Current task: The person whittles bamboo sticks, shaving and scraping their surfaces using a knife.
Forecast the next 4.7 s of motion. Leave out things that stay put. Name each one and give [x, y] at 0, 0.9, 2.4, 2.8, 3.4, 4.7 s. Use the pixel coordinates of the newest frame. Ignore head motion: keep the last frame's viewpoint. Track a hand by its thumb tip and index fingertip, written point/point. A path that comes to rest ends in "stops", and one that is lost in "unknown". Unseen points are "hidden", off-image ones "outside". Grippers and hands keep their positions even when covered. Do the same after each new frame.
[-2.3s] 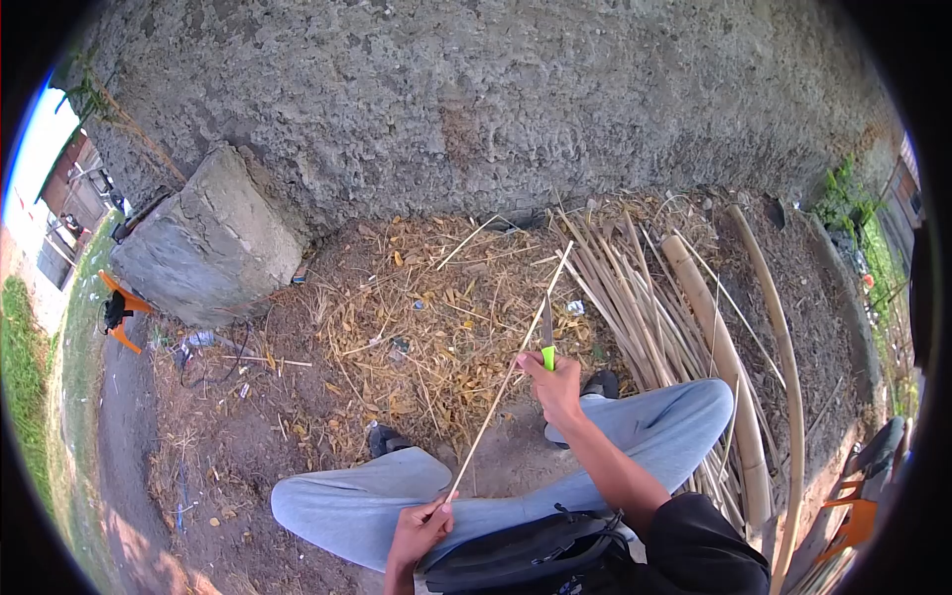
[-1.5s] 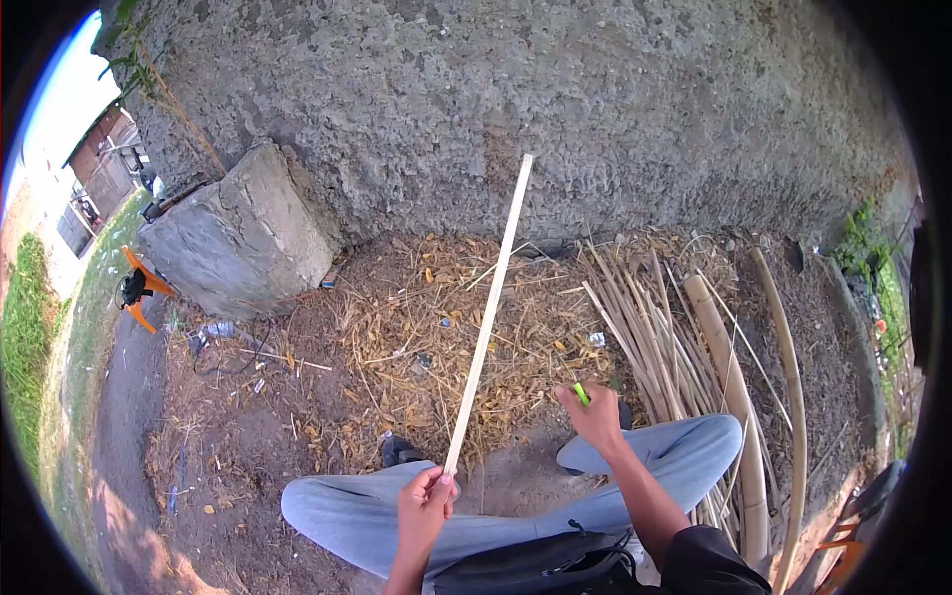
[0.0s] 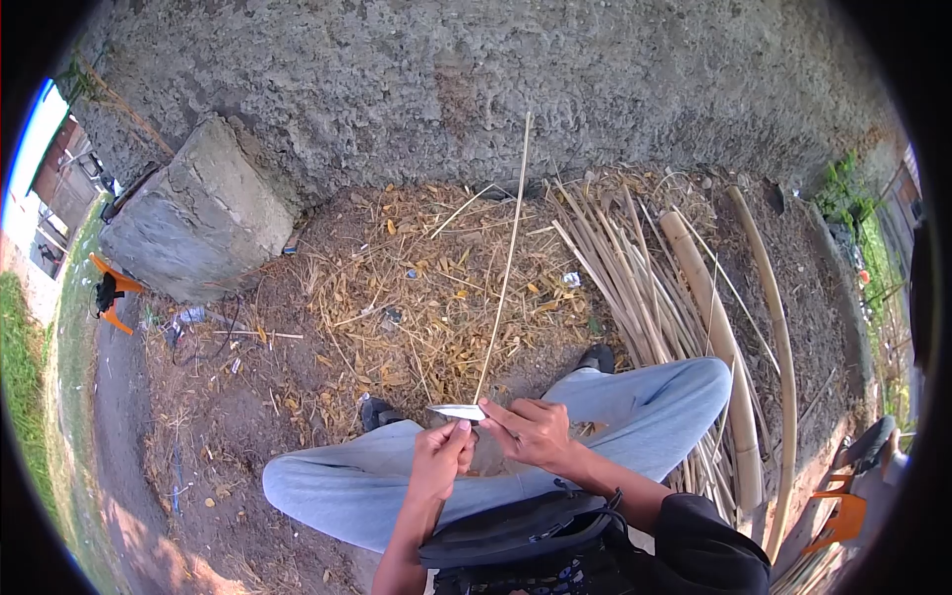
long thin bamboo strip: [503, 293] [503, 293] [519, 328] [516, 353] [503, 372] [402, 389]
knife with green handle: [483, 415] [490, 393] [539, 310] [557, 291] [552, 286] [566, 291]
left hand: [464, 420]/[471, 442] [466, 433]/[478, 430] [455, 468]/[461, 461] [434, 498]/[437, 489] [418, 520]/[417, 523] [369, 535]/[378, 557]
right hand: [485, 423]/[484, 402] [489, 401]/[490, 382] [540, 318]/[544, 301] [553, 298]/[556, 284] [550, 290]/[553, 277] [570, 275]/[553, 294]

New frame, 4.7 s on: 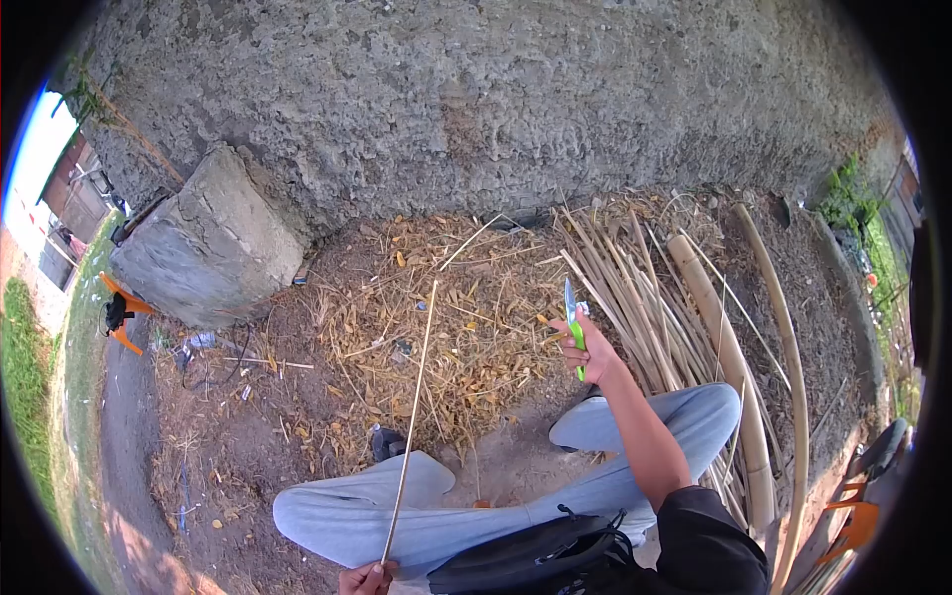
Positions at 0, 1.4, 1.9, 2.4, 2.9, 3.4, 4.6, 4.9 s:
long thin bamboo strip: [412, 424] [465, 433] [474, 436] [473, 436] [461, 344] [506, 330] [432, 447] [494, 219]
knife with green handle: [574, 324] [560, 283] [552, 295] [573, 297] [566, 372] [514, 428] [484, 434] [558, 313]
left hand: [378, 563]/[387, 584] [391, 568]/[395, 584] [392, 570]/[398, 569] [393, 569]/[397, 565] [436, 499]/[433, 482] [473, 464]/[477, 458] [426, 477]/[417, 453] [374, 468]/[362, 463]
right hand: [578, 308]/[561, 328] [551, 277]/[551, 275] [534, 303]/[537, 310] [559, 292]/[564, 298] [559, 377]/[561, 369] [522, 436]/[518, 421] [494, 431]/[478, 409] [525, 306]/[529, 296]

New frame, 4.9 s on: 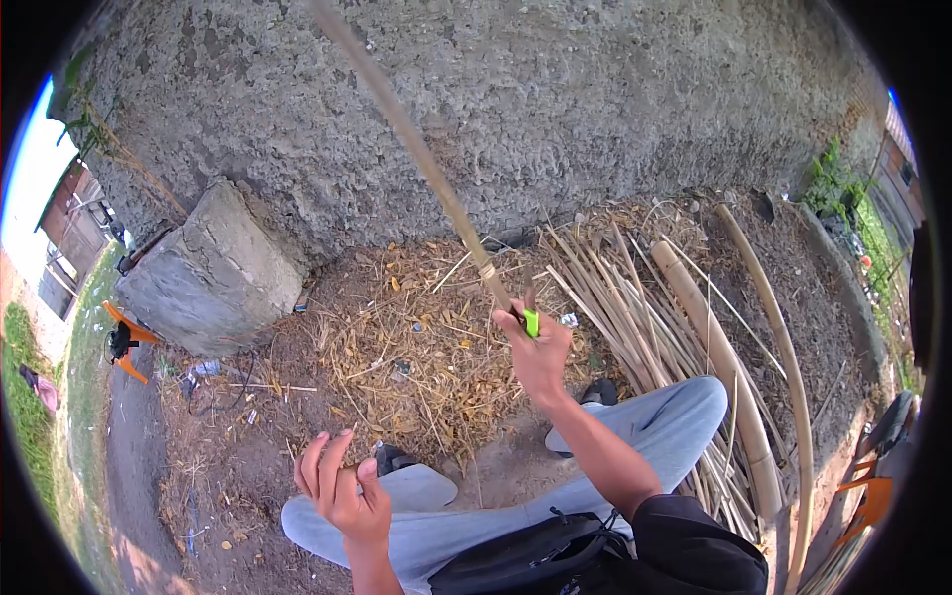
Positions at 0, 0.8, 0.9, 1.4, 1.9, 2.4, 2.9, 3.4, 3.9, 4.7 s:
long thin bamboo strip: [469, 238] [532, 308] [530, 318] [544, 345] [574, 351] [577, 342] [579, 338] [475, 341] [475, 375] [485, 386]
knife with green handle: [531, 317] [538, 345] [535, 350] [543, 367] [543, 375] [544, 372] [555, 360] [512, 388] [493, 419] [498, 427]
left hand: [372, 456]/[362, 454] [466, 412]/[446, 389] [465, 407]/[446, 384] [451, 398]/[450, 392] [449, 391]/[447, 388] [438, 396]/[439, 396] [363, 381]/[314, 354] [416, 432]/[411, 422] [442, 482]/[446, 481] [449, 495]/[449, 491]
right hand: [500, 312]/[504, 304] [500, 342]/[489, 333] [494, 348]/[483, 340] [500, 369]/[491, 357] [499, 376]/[493, 366] [501, 371]/[495, 364] [519, 357]/[515, 354] [502, 394]/[493, 385] [488, 427]/[493, 411] [492, 434]/[502, 418]

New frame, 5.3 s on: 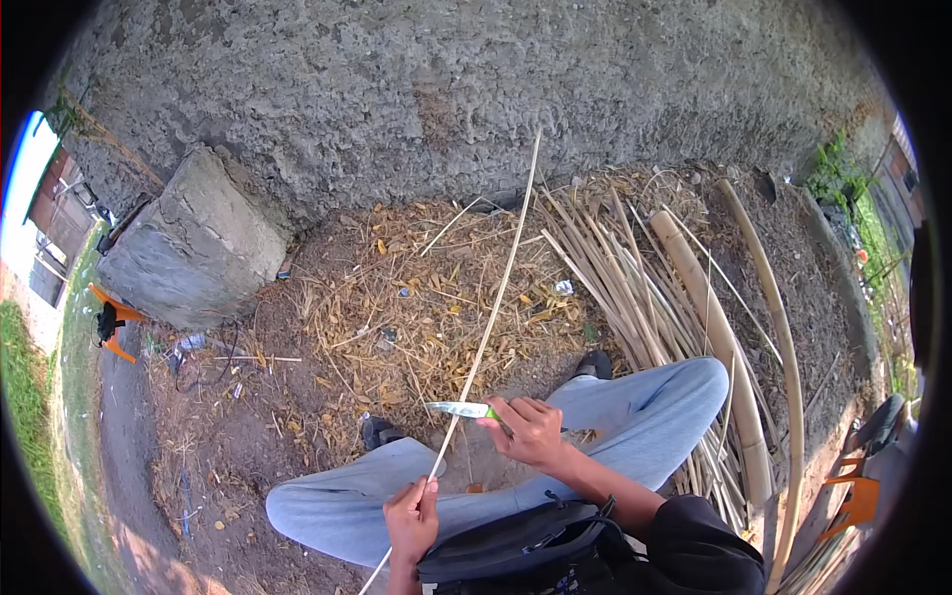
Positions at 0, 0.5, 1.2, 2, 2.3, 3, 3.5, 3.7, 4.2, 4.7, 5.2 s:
long thin bamboo strip: [476, 361] [477, 365] [497, 392] [471, 386] [482, 397] [481, 356] [479, 347] [474, 341] [479, 343] [486, 346] [490, 355]
knife with green handle: [488, 411] [492, 408] [558, 323] [567, 323] [520, 346] [485, 431] [481, 430] [482, 430] [486, 425] [493, 416] [500, 412]
left hand: [433, 484]/[434, 481] [433, 487]/[433, 484] [414, 525]/[410, 522] [401, 525]/[399, 536] [430, 514]/[423, 501] [453, 453]/[455, 462] [453, 448]/[447, 434] [453, 449]/[451, 434] [456, 450]/[460, 438] [460, 457]/[462, 447] [463, 460]/[464, 447]
right hand: [481, 419]/[492, 402] [483, 416]/[495, 398] [554, 326]/[563, 315] [552, 320]/[539, 326] [496, 354]/[486, 355] [482, 440]/[485, 416] [478, 441]/[478, 418] [478, 439]/[479, 418] [480, 433]/[487, 413] [486, 426]/[495, 403] [491, 420]/[498, 400]

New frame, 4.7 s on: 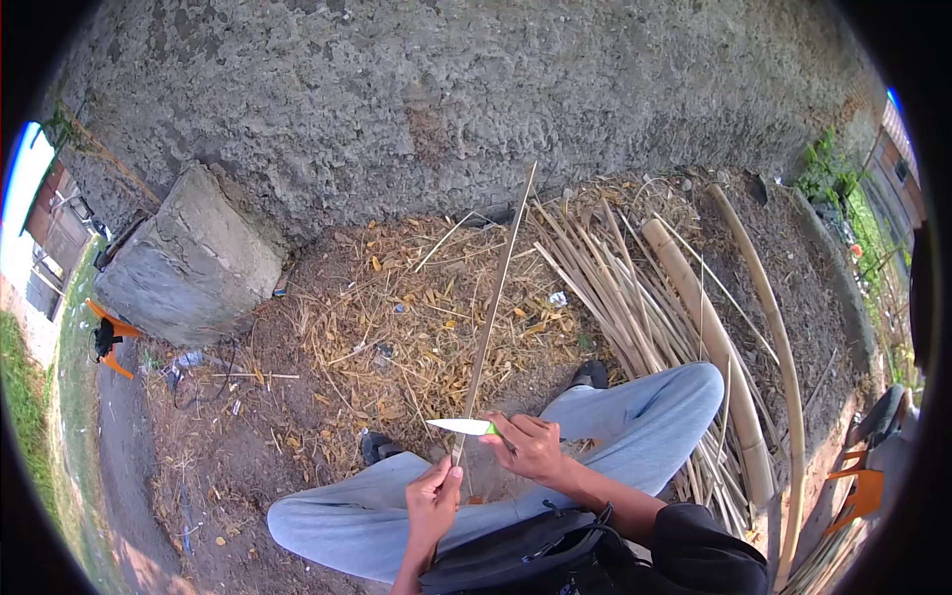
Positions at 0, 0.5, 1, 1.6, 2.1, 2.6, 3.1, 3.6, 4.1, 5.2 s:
long thin bamboo strip: [480, 360] [484, 369] [485, 371] [497, 384] [494, 405] [469, 393] [484, 392] [472, 389] [482, 394] [484, 397]
knife with green handle: [489, 428] [496, 424] [500, 415] [534, 344] [561, 312] [571, 304] [543, 296] [546, 302] [578, 273] [572, 275]
left hand: [458, 469]/[459, 460] [461, 472]/[462, 459] [461, 477]/[459, 466] [445, 502]/[449, 495] [425, 537]/[425, 525] [411, 544]/[404, 530] [414, 546]/[416, 537] [404, 539]/[405, 561] stops
right hand: [483, 438]/[491, 415] [488, 432]/[493, 413] [495, 420]/[499, 404] [529, 347]/[534, 334] [557, 315]/[560, 308] [561, 298]/[541, 306] [529, 294]/[520, 294] [525, 301]/[527, 314] [552, 269]/[549, 271] [551, 272]/[548, 276]

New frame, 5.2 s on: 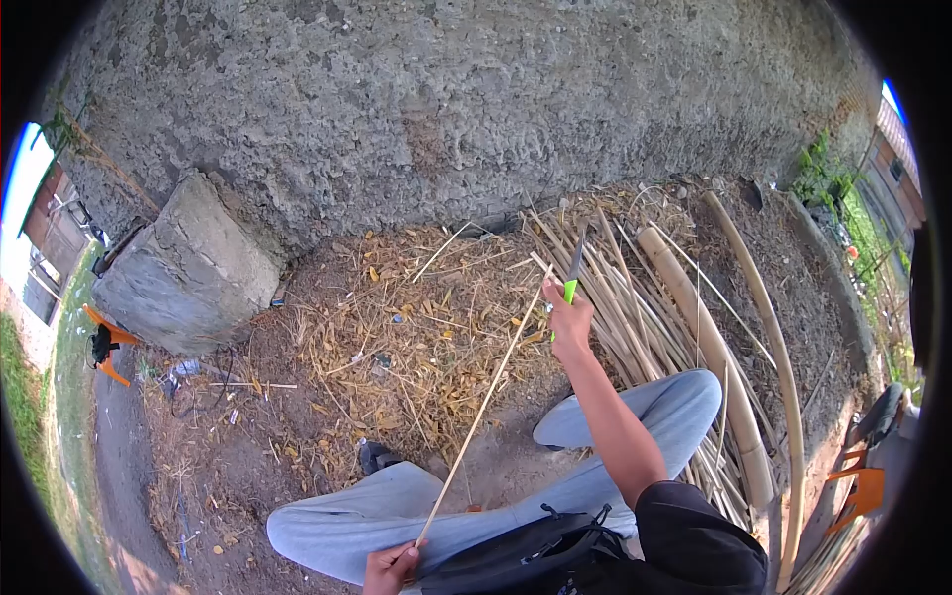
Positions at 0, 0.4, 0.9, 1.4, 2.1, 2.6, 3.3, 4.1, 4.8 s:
long thin bamboo strip: [483, 406] [478, 406] [447, 400] [439, 375] [465, 372] [460, 368] [471, 364] [484, 384] [497, 393]
knife with green handle: [570, 284] [554, 287] [523, 354] [468, 455] [470, 454] [472, 458] [476, 458] [497, 412] [523, 364]
left hand: [411, 544]/[412, 568] [410, 543]/[409, 566] [406, 537]/[413, 562] [419, 496]/[434, 498] [443, 482]/[462, 490] [441, 478]/[461, 488] [450, 476]/[467, 484] [450, 498]/[464, 507] [436, 530]/[444, 549]
right hand: [548, 282]/[546, 286] [538, 290]/[534, 301] [508, 363]/[522, 373] [470, 459]/[466, 438] [471, 463]/[471, 442] [473, 469]/[473, 447] [475, 467]/[478, 447] [489, 422]/[495, 405] [515, 372]/[522, 356]

